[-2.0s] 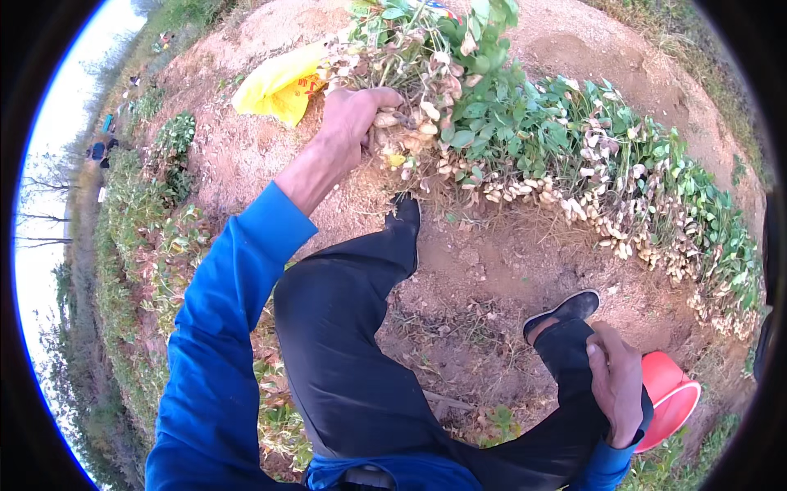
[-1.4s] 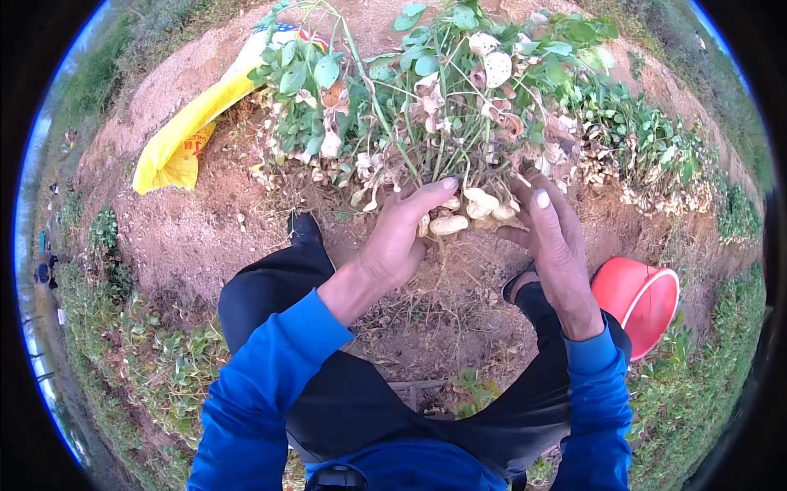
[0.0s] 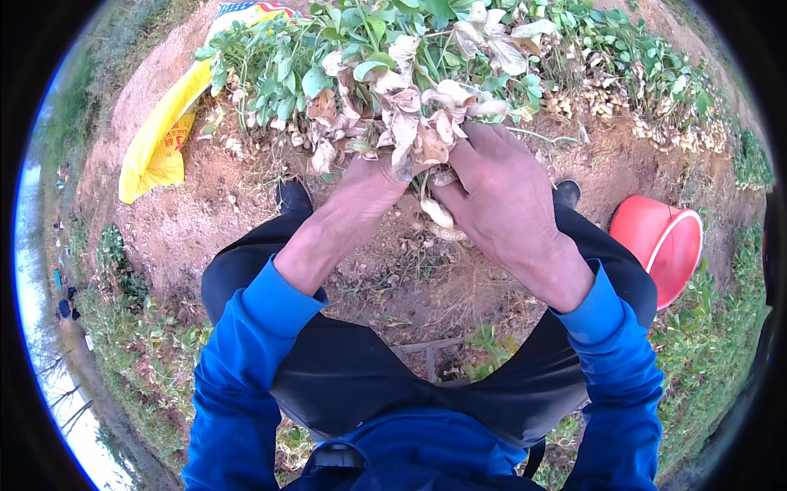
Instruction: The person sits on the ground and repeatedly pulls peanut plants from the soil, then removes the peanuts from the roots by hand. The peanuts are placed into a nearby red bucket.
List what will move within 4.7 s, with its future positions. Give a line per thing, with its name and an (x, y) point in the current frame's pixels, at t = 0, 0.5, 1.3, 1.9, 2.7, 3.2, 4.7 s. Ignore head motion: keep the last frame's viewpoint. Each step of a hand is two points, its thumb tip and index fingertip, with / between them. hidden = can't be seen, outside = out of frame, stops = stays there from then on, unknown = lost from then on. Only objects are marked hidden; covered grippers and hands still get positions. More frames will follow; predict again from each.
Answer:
uprooted peanut plant bunch: (421, 104) (404, 100) (417, 122) (413, 129) (385, 128) (421, 130) (424, 138)
left hand: (440, 136)/(436, 119) (387, 109)/(406, 102) (417, 122)/(430, 116) (412, 130)/(420, 127) (376, 109)/(362, 106) (420, 133)/(397, 117) (419, 122)/(401, 112)
right hand: (442, 178)/(442, 132) (453, 216)/(465, 114) (454, 201)/(469, 188) (440, 214)/(435, 183) (448, 243)/(452, 246) (418, 214)/(441, 204) (429, 218)/(431, 188)

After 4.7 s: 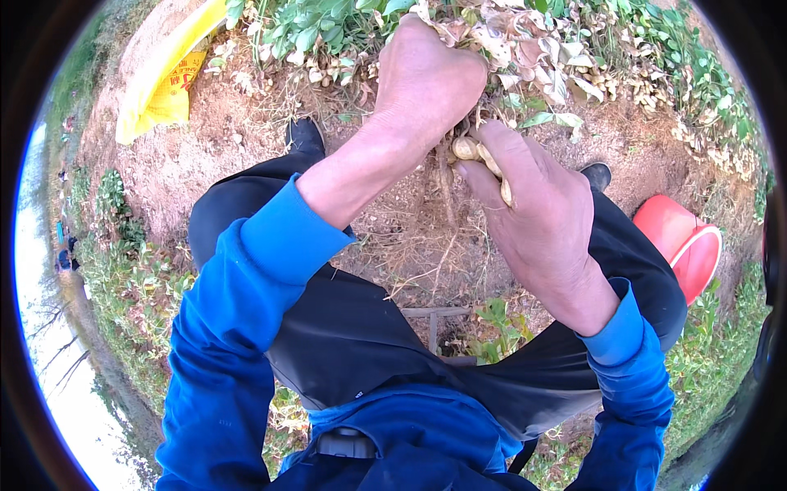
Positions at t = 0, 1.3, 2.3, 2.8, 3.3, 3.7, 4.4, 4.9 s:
uprooted peanut plant bunch: (473, 80) (438, 49) (423, 36) (484, 70) (509, 74) (518, 110) (504, 128) (505, 133)
left hand: (471, 60)/(448, 49) (433, 27)/(434, 20) (380, 42)/(406, 39) (446, 58)/(486, 60) (484, 56)/(516, 73) (502, 82)/(527, 96) (503, 106)/(513, 108) (507, 124)/(508, 105)
right hand: (472, 171)/(482, 135) (475, 163)/(470, 144) (727, 307)/(727, 295) (690, 314)/(705, 294) (554, 186)/(548, 134) (530, 204)/(516, 182) (526, 216)/(521, 209) (533, 217)/(544, 214)

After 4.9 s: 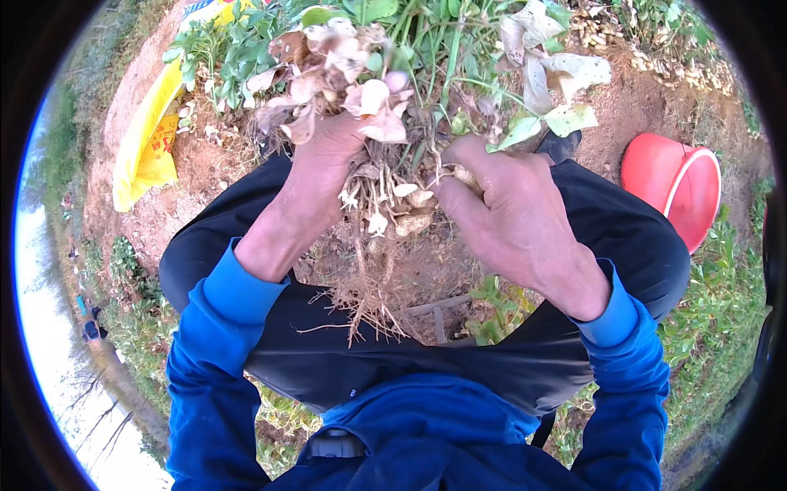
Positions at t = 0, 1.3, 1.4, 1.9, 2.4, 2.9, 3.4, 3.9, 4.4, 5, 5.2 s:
uprooted peanut plant bunch: (400, 117) (358, 122) (365, 122) (383, 124) (350, 124) (380, 140) (391, 142) (393, 144) (341, 107) (361, 95) (361, 97)
left hand: (388, 109)/(403, 90) (353, 100)/(382, 101) (357, 101)/(388, 105) (371, 105)/(400, 116) (345, 99)/(370, 97) (394, 119)/(420, 119) (417, 147)/(434, 155) (407, 164)/(408, 164) (325, 80)/(362, 92) (328, 58)/(413, 80) (346, 68)/(420, 77)
right hand: (453, 185)/(468, 180) (435, 185)/(421, 185) (431, 184)/(415, 179) (410, 205)/(402, 206) (453, 218)/(449, 206) (424, 223)/(402, 187) (431, 211)/(426, 182) (451, 210)/(452, 218) (708, 174)/(696, 166) (522, 254)/(539, 185) (410, 228)/(429, 130)

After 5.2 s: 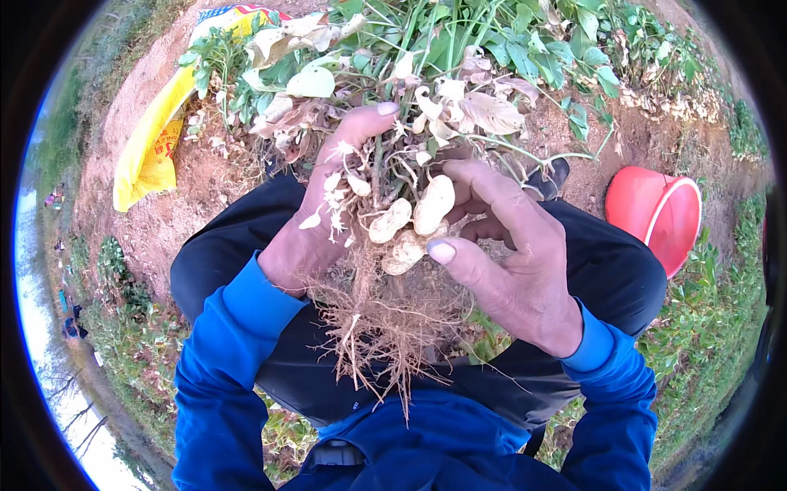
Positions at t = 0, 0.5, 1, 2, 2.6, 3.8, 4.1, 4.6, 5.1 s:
uprooted peanut plant bunch: (393, 135) (380, 152) (385, 154) (384, 167) (391, 173) (378, 168) (378, 168) (344, 166) (369, 166)
left hand: (384, 107)/(444, 122) (380, 121)/(423, 132) (394, 127)/(410, 136) (396, 144)/(409, 146) (412, 149)/(422, 152) (376, 129)/(408, 135) (379, 137)/(403, 147) (347, 122)/(385, 138) (372, 118)/(402, 130)
right hand: (430, 251)/(452, 170) (417, 239)/(415, 195) (425, 226)/(431, 198) (416, 266)/(411, 230) (424, 247)/(424, 226) (424, 211)/(410, 225) (413, 216)/(405, 231) (511, 160)/(500, 180) (416, 271)/(417, 233)

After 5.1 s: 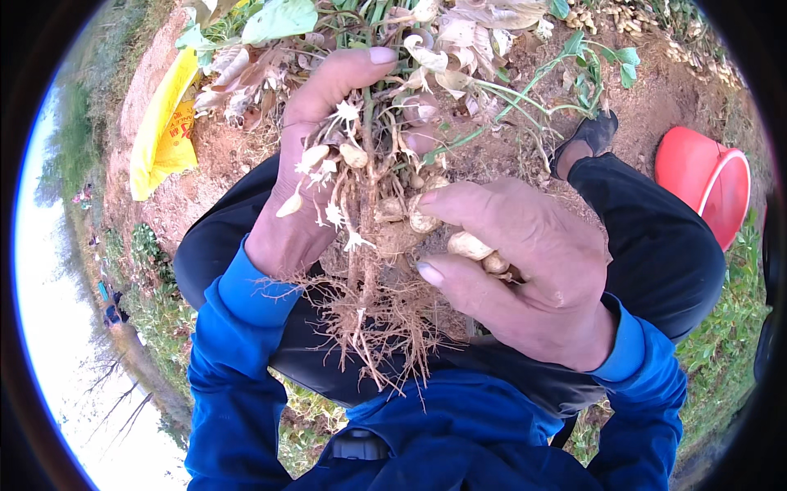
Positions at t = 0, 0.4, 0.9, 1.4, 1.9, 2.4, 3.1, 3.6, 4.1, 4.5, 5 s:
uprooted peanut plant bunch: (375, 117) (399, 129) (356, 106) (377, 71) (376, 81) (375, 91) (387, 93) (349, 108) (366, 113) (374, 122) (351, 101)
left hand: (369, 56)/(416, 69) (401, 76)/(427, 93) (344, 69)/(383, 70) (358, 29)/(429, 46) unknown
right hand: (440, 253)/(439, 204) (425, 254)/(433, 224) (491, 227)/(512, 217) (748, 229)/(761, 228) (445, 231)/(458, 115) (424, 213)/(452, 162) (433, 197)/(444, 152) (459, 191)/(461, 186) (456, 131)/(422, 159) (505, 118)/(489, 132) (437, 196)/(426, 244)

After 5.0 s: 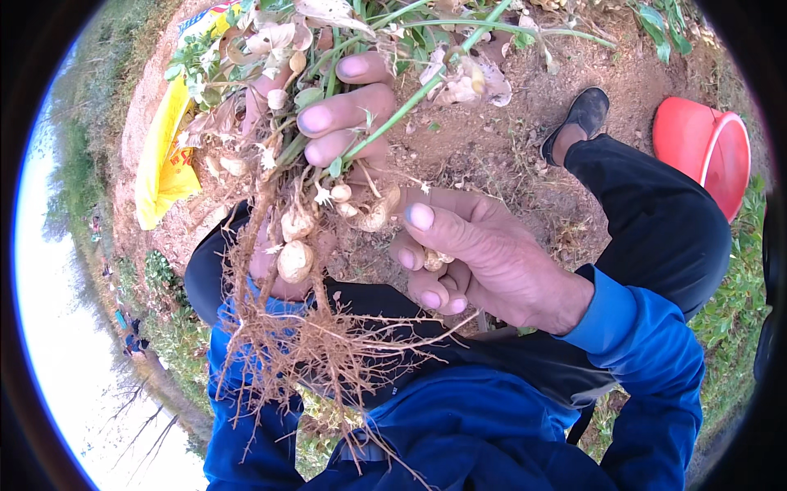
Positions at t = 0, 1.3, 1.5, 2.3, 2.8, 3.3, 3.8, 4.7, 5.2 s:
uprooted peanut plant bunch: (314, 123) (359, 88) (370, 91) (371, 92) (383, 94) (374, 97) (299, 131) (324, 86) (175, 130)
left hand: (292, 67)/(372, 67) (293, 53)/(394, 21) (280, 41)/(396, 13) (319, 85)/(374, 52) (363, 77)/(400, 65) (356, 67)/(395, 68) (250, 95)/(348, 48) (308, 75)/(355, 56) (140, 145)/(172, 115)
right hand: (410, 202)/(408, 249) (755, 188)/(760, 197) (744, 169)/(739, 151) (462, 251)/(448, 211) (464, 211)/(464, 185) (445, 206)/(455, 198) (404, 223)/(395, 201) (365, 242)/(381, 200) (680, 233)/(665, 199)

